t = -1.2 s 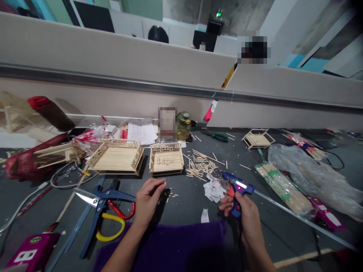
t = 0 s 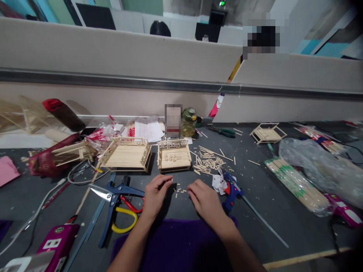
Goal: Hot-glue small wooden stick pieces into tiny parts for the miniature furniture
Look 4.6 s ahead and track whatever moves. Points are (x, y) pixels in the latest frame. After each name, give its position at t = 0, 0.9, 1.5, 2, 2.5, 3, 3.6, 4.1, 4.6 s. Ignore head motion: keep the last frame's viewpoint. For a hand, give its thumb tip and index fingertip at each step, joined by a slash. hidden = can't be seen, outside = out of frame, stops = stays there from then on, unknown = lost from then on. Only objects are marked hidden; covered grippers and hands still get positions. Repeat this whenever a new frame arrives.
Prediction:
small wooden stick assembly: (171, 180) (174, 180) (175, 181) (176, 182) (174, 179) (175, 181) (177, 181) stops
right hand: (192, 190)/(189, 192) (181, 180)/(179, 181) (181, 180)/(179, 182) (180, 181)/(179, 183) (193, 184)/(189, 185) (186, 190)/(184, 192) (184, 184)/(181, 185) (185, 181)/(182, 184) (182, 185)/(180, 184)

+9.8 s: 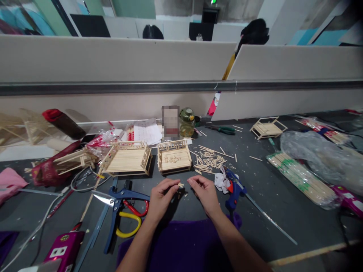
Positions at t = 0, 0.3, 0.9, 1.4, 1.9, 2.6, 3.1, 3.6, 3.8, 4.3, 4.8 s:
blue hot glue gun: (235, 187) (235, 187) (235, 187) (234, 187) (233, 186) (233, 186) (239, 186) (238, 183) (234, 182) (240, 181) (256, 180)
small wooden stick assembly: (181, 185) (179, 184) (182, 186) (178, 183) (183, 182) (204, 181) (222, 188) (216, 185) (219, 190) stops
left hand: (179, 187)/(181, 183) (177, 185)/(180, 181) (179, 187)/(182, 183) (175, 184)/(177, 180) (181, 183)/(184, 180) (202, 181)/(204, 179) (225, 187)/(224, 187) (217, 185)/(218, 183) (220, 188)/(221, 188) (221, 189)/(221, 189) (220, 189)/(218, 189)
right hand: (190, 180)/(188, 183) (193, 183)/(191, 184) (192, 188)/(189, 191) (237, 193)/(241, 205) (237, 193)/(237, 204) (234, 192)/(234, 198) (237, 191)/(238, 195) (238, 190)/(234, 189) (236, 189)/(230, 188) (243, 189)/(235, 190) (255, 188)/(246, 185)

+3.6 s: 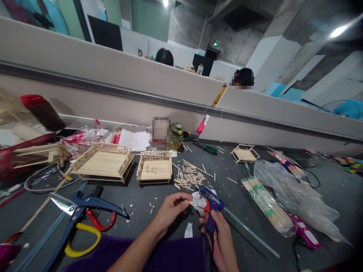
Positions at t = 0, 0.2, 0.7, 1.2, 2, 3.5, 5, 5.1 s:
blue hot glue gun: (212, 202) (208, 201) (214, 201) (227, 201) (208, 201) (207, 217) stops
small wooden stick assembly: (191, 202) (193, 208) (193, 207) (192, 207) (184, 207) (176, 201) stops
left hand: (192, 202)/(193, 200) (194, 206)/(195, 206) (195, 207)/(195, 207) (194, 206)/(193, 207) (183, 208)/(184, 204) (175, 201)/(176, 196) stops
right hand: (211, 210)/(208, 209) (209, 209)/(204, 208) (215, 210)/(209, 210) (226, 209)/(219, 206) (191, 208)/(191, 208) (193, 227)/(197, 219) (197, 226)/(196, 220) (197, 226)/(195, 220)

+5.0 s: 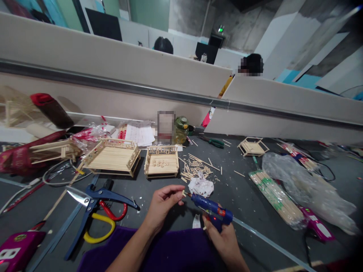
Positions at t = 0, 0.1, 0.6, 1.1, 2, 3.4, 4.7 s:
blue hot glue gun: (213, 209) (213, 209) (226, 198) (220, 188) (210, 192) (208, 191) (212, 191)
small wooden stick assembly: (184, 193) (184, 193) (182, 194) (191, 200) (189, 199) (188, 200) (183, 195)
left hand: (183, 194)/(184, 188) (183, 194)/(184, 188) (181, 193)/(181, 185) (191, 199)/(190, 195) (188, 201)/(187, 198) (186, 202)/(185, 198) (181, 197)/(182, 193)
right hand: (205, 217)/(203, 211) (205, 217)/(203, 212) (213, 205)/(213, 209) (207, 192)/(208, 195) (194, 196)/(194, 199) (192, 196)/(192, 199) (199, 194)/(195, 194)

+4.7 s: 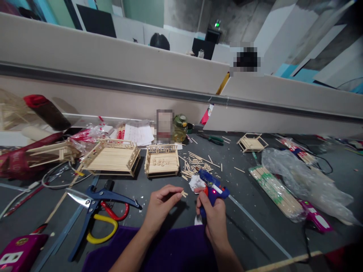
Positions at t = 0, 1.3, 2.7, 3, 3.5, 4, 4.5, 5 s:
blue hot glue gun: (213, 188) (211, 195) stops
small wooden stick assembly: (184, 193) (170, 188) (170, 188) (170, 188) (170, 188) (168, 187) (164, 186) (169, 188)
left hand: (183, 195)/(183, 191) (168, 189)/(169, 186) (168, 190)/(170, 185) (170, 193)/(171, 185) (170, 192)/(171, 186) (168, 191)/(169, 184) (165, 187)/(166, 180) (169, 191)/(170, 184)
right hand: (201, 191)/(197, 191) (192, 194)/(192, 200) (174, 189)/(173, 193) (173, 190)/(172, 194) (173, 190)/(172, 193) (176, 190)/(174, 193) (172, 199)/(169, 202) (172, 191)/(170, 193)

